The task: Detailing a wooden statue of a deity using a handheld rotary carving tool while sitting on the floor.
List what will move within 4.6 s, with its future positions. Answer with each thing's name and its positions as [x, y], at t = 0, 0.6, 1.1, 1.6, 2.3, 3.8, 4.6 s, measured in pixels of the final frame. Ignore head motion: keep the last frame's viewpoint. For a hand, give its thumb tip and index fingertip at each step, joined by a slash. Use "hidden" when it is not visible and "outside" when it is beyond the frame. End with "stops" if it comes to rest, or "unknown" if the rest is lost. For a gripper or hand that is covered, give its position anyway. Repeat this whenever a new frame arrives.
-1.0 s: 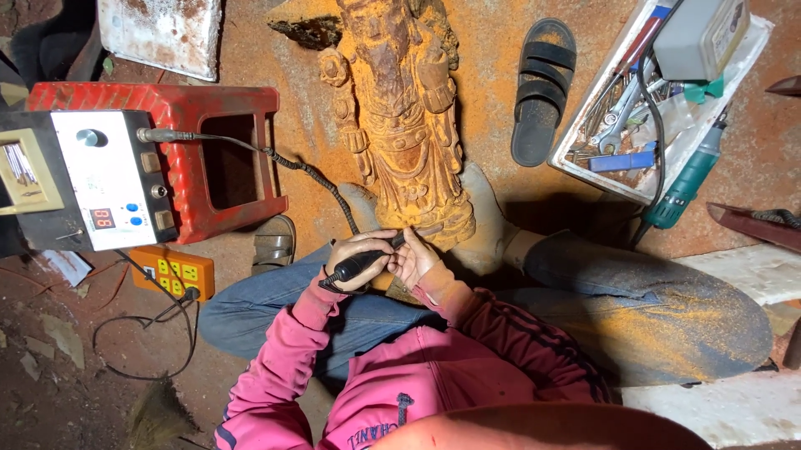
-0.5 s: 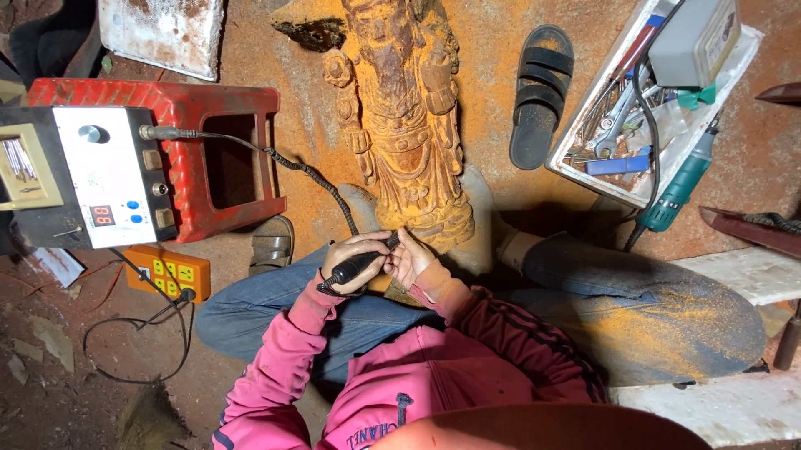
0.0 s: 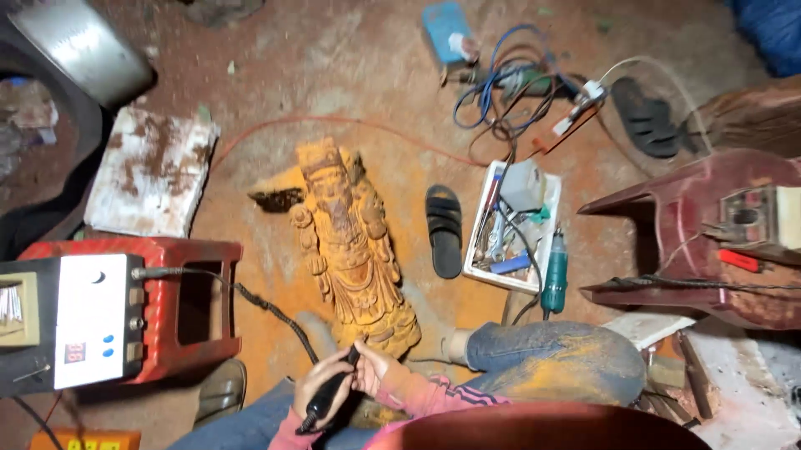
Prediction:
black rotary carving handpiece: [329, 389] [332, 412] [296, 420] [294, 416] [288, 408] [317, 398] [331, 393]
carved wooden deity statue: [350, 247] [350, 247] [350, 247] [337, 266] [350, 262] [346, 261] [337, 248]
left hand: [351, 382]/[351, 370] [342, 415]/[323, 380] [315, 440]/[314, 427] [315, 429]/[310, 426] [311, 423]/[305, 419] [334, 410]/[332, 408] [346, 407]/[345, 405]
right hand: [358, 342]/[343, 355] [344, 361]/[330, 381] [325, 375]/[319, 376] [335, 333]/[371, 281] [348, 309]/[390, 264] [365, 328]/[393, 286] [336, 382]/[334, 356]

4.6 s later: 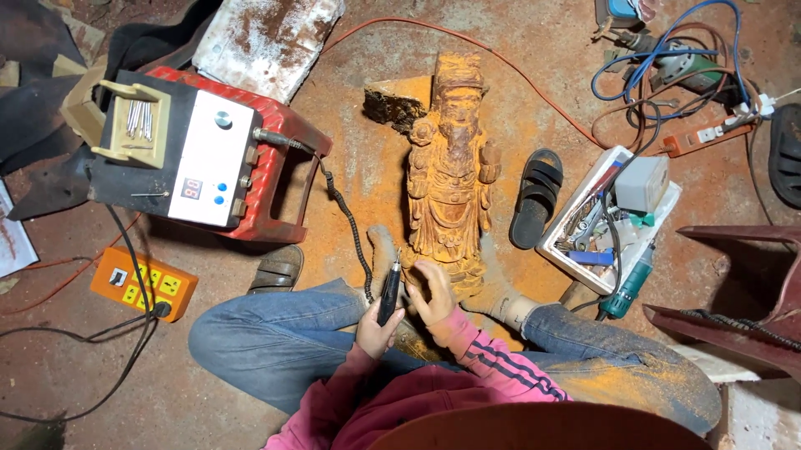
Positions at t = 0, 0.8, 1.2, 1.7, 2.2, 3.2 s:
black rotary carving handpiece: [389, 294] [429, 220] [416, 205] [415, 202] [411, 201] [444, 210]
left hand: [400, 311]/[398, 309] [439, 239]/[439, 203] [424, 220]/[433, 191] [421, 216]/[431, 188] [416, 216]/[426, 186] [454, 229]/[452, 191]
right hand: [408, 286]/[414, 263] [441, 195]/[431, 203] [433, 184]/[421, 191] [432, 182]/[418, 192] [429, 182]/[416, 193] [454, 189]/[441, 190]

